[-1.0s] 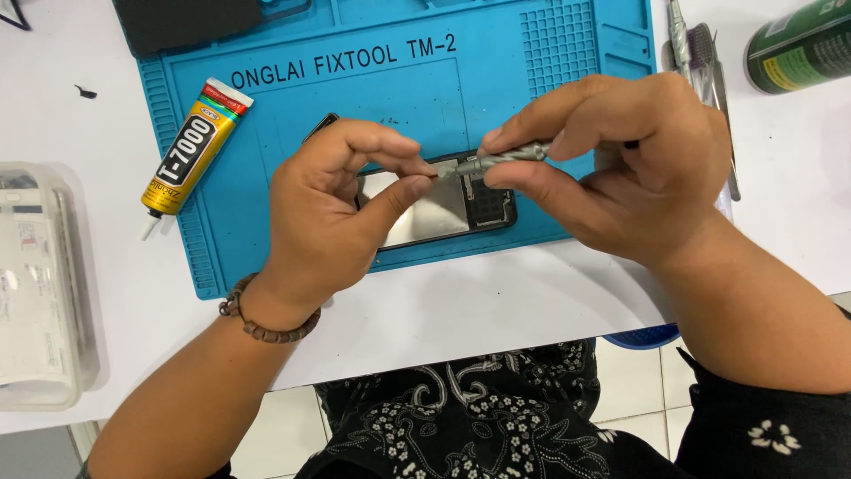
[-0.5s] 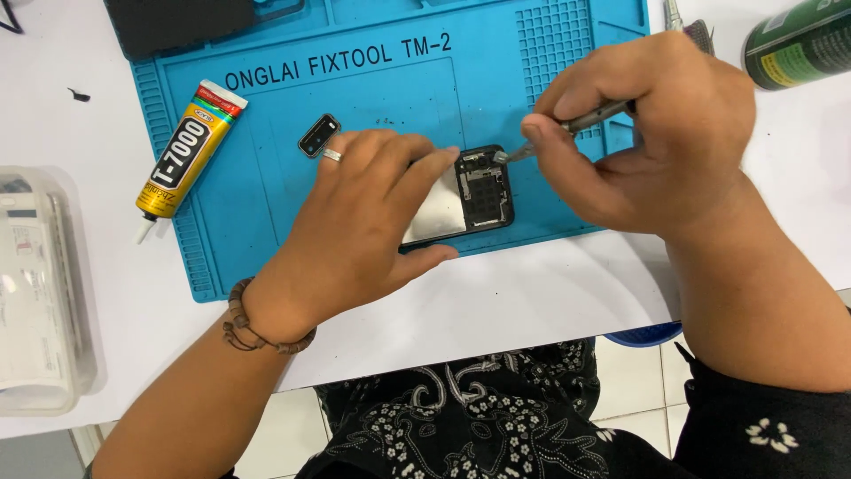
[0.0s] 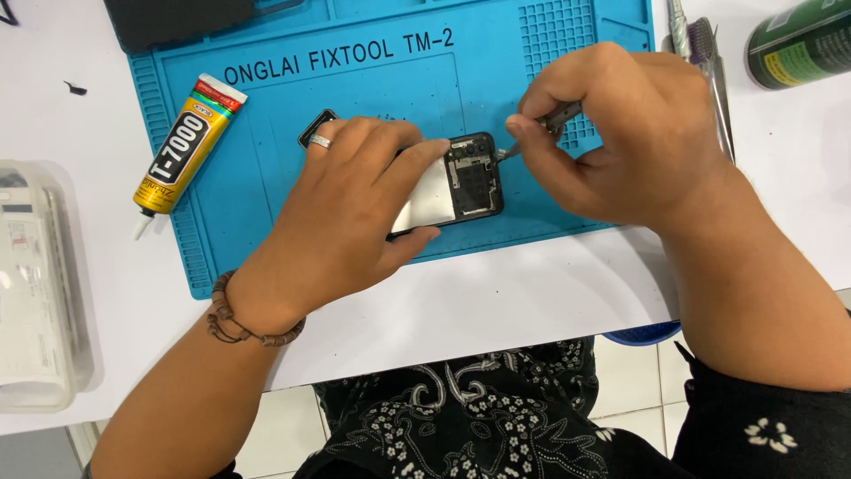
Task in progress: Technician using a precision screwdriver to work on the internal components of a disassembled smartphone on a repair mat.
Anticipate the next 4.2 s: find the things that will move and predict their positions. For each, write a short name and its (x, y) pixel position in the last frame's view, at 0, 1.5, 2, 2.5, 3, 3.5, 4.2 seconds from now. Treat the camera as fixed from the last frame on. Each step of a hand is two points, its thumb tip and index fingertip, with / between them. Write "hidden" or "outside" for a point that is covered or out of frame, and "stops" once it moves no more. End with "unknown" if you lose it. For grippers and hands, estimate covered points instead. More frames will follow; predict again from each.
silver precision screwdriver: (560, 117) (526, 136) (527, 132) (527, 135) (523, 135) (519, 137) (513, 138)
left hand: (436, 232)/(442, 148) (432, 230)/(435, 152) (435, 231)/(435, 155) (370, 134)/(364, 113) (374, 113)/(377, 115) (365, 109)/(363, 119) (403, 158)/(409, 156)
right hand: (518, 105)/(540, 108) (500, 128)/(513, 121) (490, 128)/(520, 112) (485, 134)/(526, 113) (472, 138)/(522, 112) (465, 147)/(517, 112) (484, 144)/(509, 121)

